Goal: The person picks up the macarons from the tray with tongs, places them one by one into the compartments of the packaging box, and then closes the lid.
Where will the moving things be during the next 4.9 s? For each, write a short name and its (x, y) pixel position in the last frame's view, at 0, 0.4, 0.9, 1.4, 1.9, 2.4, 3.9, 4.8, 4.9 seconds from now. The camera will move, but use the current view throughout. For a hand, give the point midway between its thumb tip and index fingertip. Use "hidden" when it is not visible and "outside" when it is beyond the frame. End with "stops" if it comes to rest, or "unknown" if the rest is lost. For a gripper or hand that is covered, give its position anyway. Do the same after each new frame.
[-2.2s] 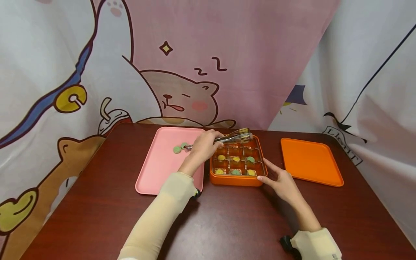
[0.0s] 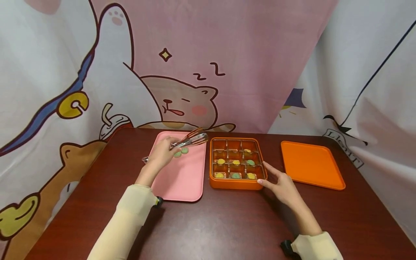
metal tongs: (177, 145) (165, 150) (153, 158) (152, 161) (152, 160) (151, 161) (203, 147) (209, 149) (208, 149)
green macaron: (178, 154) (178, 154) (178, 154) (176, 153) (175, 152) (174, 152) (227, 139) (233, 150) (233, 150)
left hand: (186, 145) (172, 149) (162, 156) (161, 160) (160, 160) (159, 160) (212, 147) (218, 149) (217, 148)

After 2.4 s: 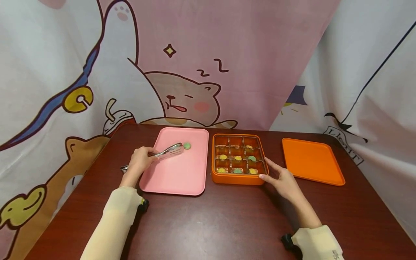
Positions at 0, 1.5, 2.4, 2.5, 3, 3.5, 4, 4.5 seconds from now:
metal tongs: (154, 157) (206, 143) (212, 145) (211, 145) (198, 144) (179, 146) (164, 153) (163, 155)
green macaron: (177, 148) (229, 136) (235, 147) stops
left hand: (162, 156) (214, 143) (220, 145) (219, 145) (207, 143) (187, 146) (173, 151) (171, 155)

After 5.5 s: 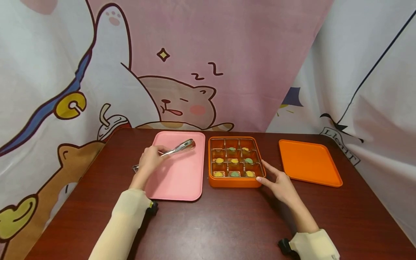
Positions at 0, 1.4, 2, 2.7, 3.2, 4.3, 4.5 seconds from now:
metal tongs: (166, 154) (192, 149) (191, 147) (176, 147) (154, 153) (141, 165) (141, 166)
green macaron: (188, 144) (215, 141) (215, 140) (215, 147) stops
left hand: (175, 153) (203, 148) (202, 147) (185, 146) (161, 153) (147, 163) (148, 160)

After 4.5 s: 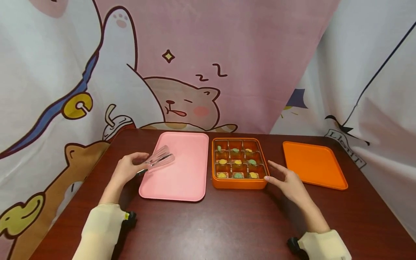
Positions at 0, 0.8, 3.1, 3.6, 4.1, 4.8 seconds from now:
orange box lid: (315, 165) (315, 165) (316, 171) (318, 166) (282, 149) (245, 138)
left hand: (153, 160) (196, 145) (303, 175) (302, 164) (254, 152) (219, 145)
right hand: (272, 168) (310, 156) unknown

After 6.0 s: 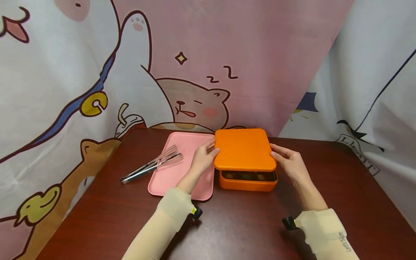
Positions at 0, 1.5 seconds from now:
orange box lid: (244, 149) (247, 161)
left hand: (222, 143) (229, 155)
right hand: (275, 147) (277, 160)

